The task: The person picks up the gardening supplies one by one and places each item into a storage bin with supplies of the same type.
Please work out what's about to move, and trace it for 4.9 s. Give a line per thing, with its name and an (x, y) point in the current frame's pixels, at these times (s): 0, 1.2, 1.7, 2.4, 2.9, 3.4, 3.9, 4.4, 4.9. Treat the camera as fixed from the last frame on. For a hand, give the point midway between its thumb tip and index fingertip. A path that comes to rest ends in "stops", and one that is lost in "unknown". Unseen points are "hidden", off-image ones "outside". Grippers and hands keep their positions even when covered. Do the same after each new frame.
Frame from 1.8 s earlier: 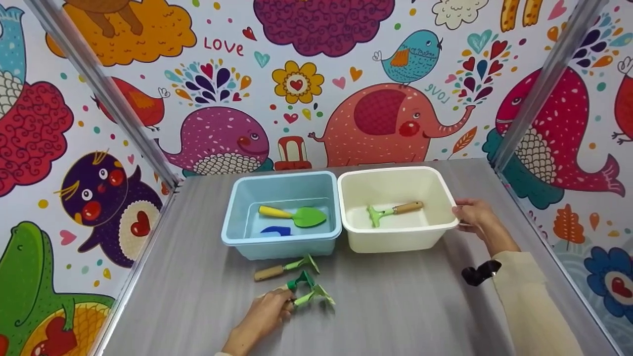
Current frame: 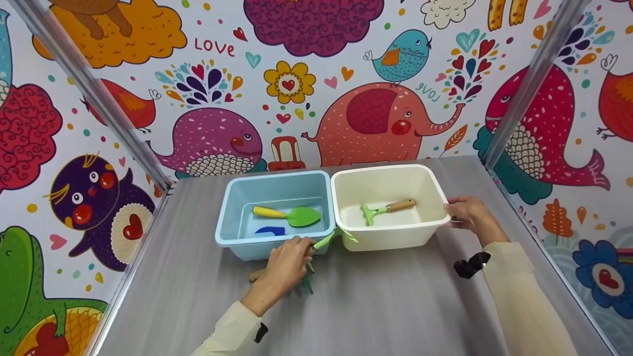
light green rake with reddish-brown handle: (321, 242) (340, 218) (343, 209) (351, 202) (360, 204) (367, 211) (387, 218) (379, 223) (379, 223)
left hand: (311, 254) (330, 226) (332, 216) (340, 210) (351, 208) (365, 211) (383, 217) (375, 207) (364, 213)

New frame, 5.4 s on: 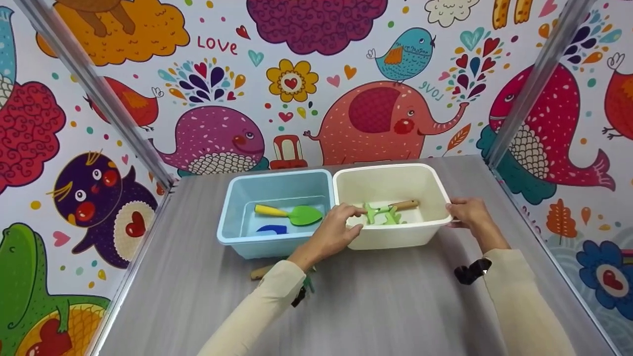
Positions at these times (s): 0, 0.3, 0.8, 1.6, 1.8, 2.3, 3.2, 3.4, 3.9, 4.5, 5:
dark green rake with pale wooden handle: (308, 284) (308, 284) (308, 284) (308, 284) (308, 284) (308, 284) (308, 284) (308, 284) (308, 284) (308, 284) (285, 282)
left hand: (365, 225) (360, 242) (349, 256) (335, 270) (329, 273) (313, 277) (294, 281) (289, 284) (284, 291) (282, 292) (281, 295)

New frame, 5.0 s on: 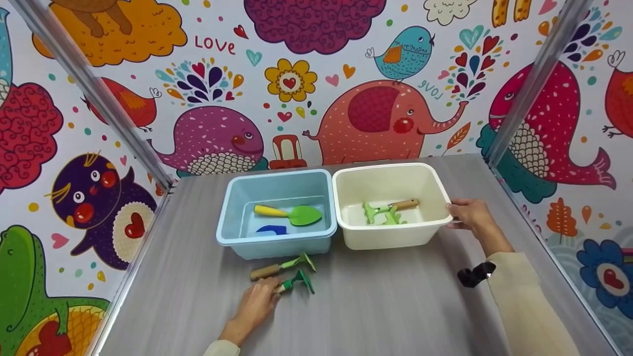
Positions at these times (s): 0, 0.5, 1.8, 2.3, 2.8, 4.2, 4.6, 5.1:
dark green rake with pale wooden handle: (281, 288) (286, 283) (306, 265) (317, 258) (329, 243) (364, 208) (372, 209) (375, 213)
left hand: (280, 296) (286, 290) (307, 273) (316, 263) (328, 249) (362, 215) (366, 218) (371, 217)

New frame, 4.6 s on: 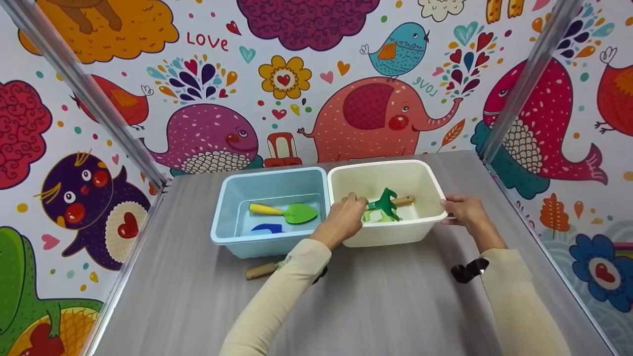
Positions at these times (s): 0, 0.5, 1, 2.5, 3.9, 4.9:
dark green rake with pale wooden handle: (367, 207) (370, 210) (372, 211) (383, 209) stops
left hand: (362, 215) (366, 214) (372, 213) (317, 237) (292, 267) (282, 270)

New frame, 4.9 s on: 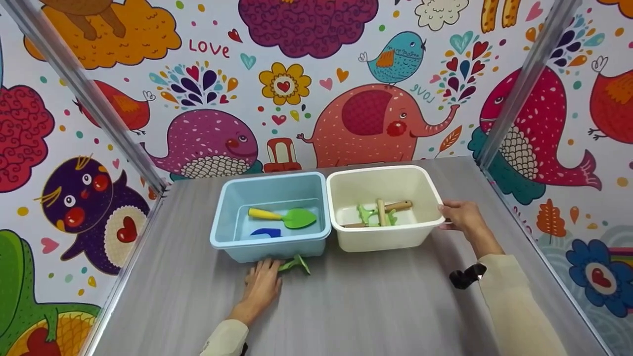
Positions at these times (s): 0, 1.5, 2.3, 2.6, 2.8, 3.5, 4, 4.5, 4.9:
light green rake with tan wooden handle: (280, 268) (290, 271) (311, 260) (324, 254) (330, 247) (349, 224) (353, 209) (362, 209) (368, 217)
left hand: (281, 275) (288, 276) (309, 265) (323, 259) (328, 253) (343, 229) (343, 215) (354, 211) (364, 216)

